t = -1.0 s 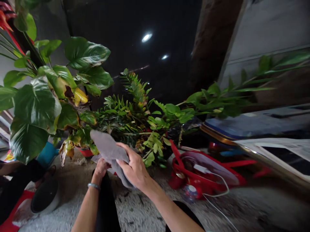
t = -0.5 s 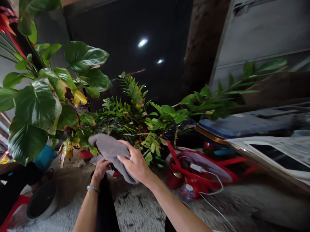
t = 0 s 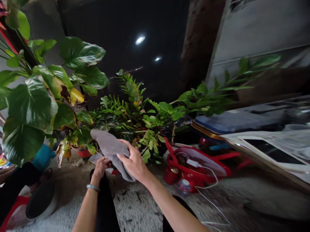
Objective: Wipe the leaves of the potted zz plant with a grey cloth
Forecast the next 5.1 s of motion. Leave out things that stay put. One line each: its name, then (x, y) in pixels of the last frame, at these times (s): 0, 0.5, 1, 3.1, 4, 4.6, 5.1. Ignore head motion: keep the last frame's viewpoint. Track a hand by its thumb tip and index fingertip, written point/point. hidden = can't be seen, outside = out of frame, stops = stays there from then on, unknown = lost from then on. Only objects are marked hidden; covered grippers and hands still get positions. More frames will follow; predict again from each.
grey cloth: (113, 151) (124, 149) (122, 148) (112, 167) (111, 157) (121, 160) (124, 165)
left hand: (110, 159)/(109, 161) (110, 159)/(108, 161) (109, 159)/(108, 161) (113, 164)/(110, 165) (117, 163)/(114, 160) (120, 159)/(117, 152) (123, 165)/(123, 155)
right hand: (120, 156)/(116, 144) (128, 155)/(130, 147) (124, 153)/(126, 147) (132, 157)/(133, 157) (135, 157)/(135, 155) (137, 160)/(137, 158) (135, 161)/(135, 158)

